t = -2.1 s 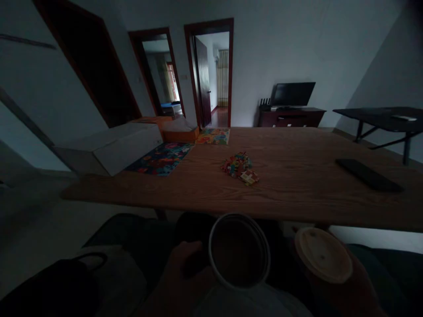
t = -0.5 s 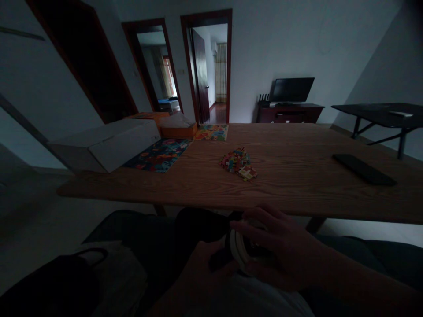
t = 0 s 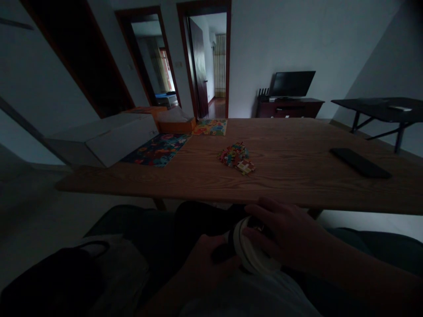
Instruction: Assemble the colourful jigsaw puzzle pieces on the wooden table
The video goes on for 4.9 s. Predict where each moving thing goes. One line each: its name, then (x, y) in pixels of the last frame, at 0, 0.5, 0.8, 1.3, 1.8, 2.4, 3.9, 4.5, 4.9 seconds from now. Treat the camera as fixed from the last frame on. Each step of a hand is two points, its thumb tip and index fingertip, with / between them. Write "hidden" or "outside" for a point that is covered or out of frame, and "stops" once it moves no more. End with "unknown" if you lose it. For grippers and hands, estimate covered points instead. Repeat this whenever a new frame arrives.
cream travel mug with dark strap: (241, 246) (237, 238) (237, 242) (237, 244) (237, 240) (239, 245) (238, 257) (243, 240) (239, 236)
round cream mug lid: (257, 247) (253, 236) (255, 242) (255, 245) (255, 240) (254, 245) (249, 262) (248, 238) (248, 235)
left hand: (243, 258)/(238, 252) (238, 250)/(238, 240) (240, 257)/(238, 249) (238, 259)/(239, 250) (233, 255)/(230, 242) (241, 260)/(235, 256) (233, 270)/(229, 257) (228, 247)/(221, 236) (231, 246)/(224, 241)
right hand: (247, 228)/(245, 217) (248, 250)/(239, 208) (255, 261)/(238, 220) (257, 266)/(233, 225) (258, 216)/(257, 218) (240, 256)/(249, 258) (240, 288)/(244, 249) (234, 228)/(242, 226) (239, 242)/(236, 218)

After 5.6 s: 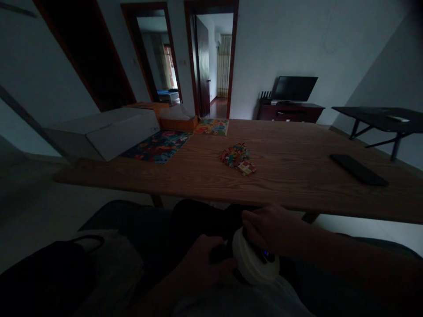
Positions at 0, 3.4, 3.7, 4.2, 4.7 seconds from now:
cream travel mug with dark strap: (242, 252) (323, 129) stops
round cream mug lid: (257, 255) (336, 111) stops
left hand: (238, 264)/(228, 265) (230, 162)/(232, 149) (226, 157)/(226, 150) unknown
right hand: (244, 226)/(248, 233) (236, 160)/(234, 148) (243, 159)/(243, 148) (243, 155)/(241, 151) (240, 161)/(234, 155)

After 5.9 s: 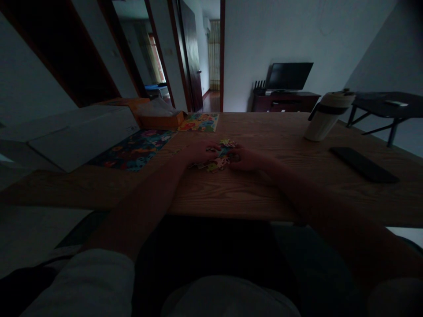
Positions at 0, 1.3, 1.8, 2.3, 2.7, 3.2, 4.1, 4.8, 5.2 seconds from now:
pile of colourful jigsaw pieces: (219, 156) (220, 155) (204, 152) stops
small pink jigsaw piece: (223, 161) (255, 163) (249, 165) (254, 163) (255, 163) (253, 163) (249, 169) (252, 170) (252, 170)
right hand: (228, 166)/(222, 157) (257, 170)/(256, 164) (252, 171)/(252, 166) (256, 169)/(260, 167) (255, 169)/(261, 167) (254, 168)/(260, 166) (252, 174)/(253, 169) (258, 175)/(256, 170) (259, 175)/(258, 169)

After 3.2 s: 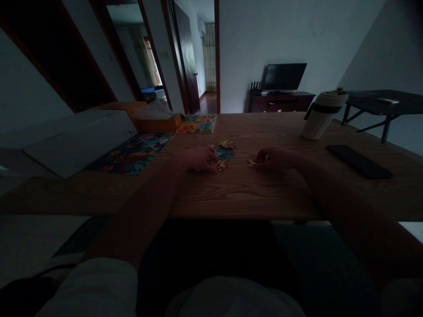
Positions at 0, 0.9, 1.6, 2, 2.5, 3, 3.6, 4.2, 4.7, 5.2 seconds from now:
pink jigsaw piece: hidden (238, 170) (242, 173) (242, 173) (239, 174) (245, 174) stops
left hand: (218, 170)/(216, 169) (236, 175)/(244, 167) (241, 175)/(248, 177) (239, 176)/(246, 176) (232, 178)/(243, 172) (237, 177)/(243, 169) (248, 186)/(245, 173) (237, 177)/(246, 171) stops
right hand: (253, 168)/(259, 166) (251, 173)/(252, 169) (257, 175)/(255, 169) stops

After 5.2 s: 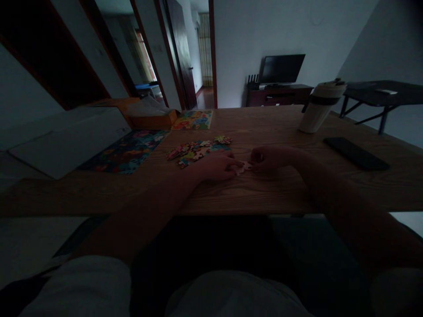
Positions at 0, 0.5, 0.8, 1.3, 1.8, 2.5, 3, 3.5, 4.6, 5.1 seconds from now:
small pink jigsaw piece: (247, 166) (249, 166) (248, 165) (247, 165) (246, 165) (249, 166) (252, 161) (255, 158) (251, 162) (248, 167)
pink jigsaw piece: (241, 170) (238, 172) (244, 174) (248, 175) (237, 171) (233, 167) (230, 168) (230, 168) (230, 178) (229, 177)
left hand: (235, 174)/(244, 168) (237, 180)/(243, 169) (247, 181)/(246, 170) (248, 185)/(249, 172) (233, 174)/(241, 169) (230, 165)/(238, 164) (226, 162)/(228, 152) unknown

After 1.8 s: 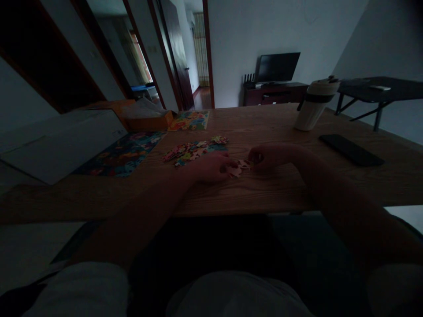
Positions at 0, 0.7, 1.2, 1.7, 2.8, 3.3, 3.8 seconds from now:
small pink jigsaw piece: (243, 165) (246, 165) (250, 160) (252, 158) (249, 162) (245, 166) (243, 169)
pink jigsaw piece: (235, 171) (230, 167) (228, 168) (228, 168) (228, 178) (226, 177) (233, 171)
left hand: (230, 174)/(238, 168) (227, 165)/(235, 164) (223, 162)/(225, 152) unknown
right hand: (255, 172)/(250, 164) (250, 172)/(250, 165) (252, 165)/(256, 161) (254, 163)/(256, 160) (250, 166)/(256, 163) (248, 172)/(248, 165) (247, 175)/(246, 167)

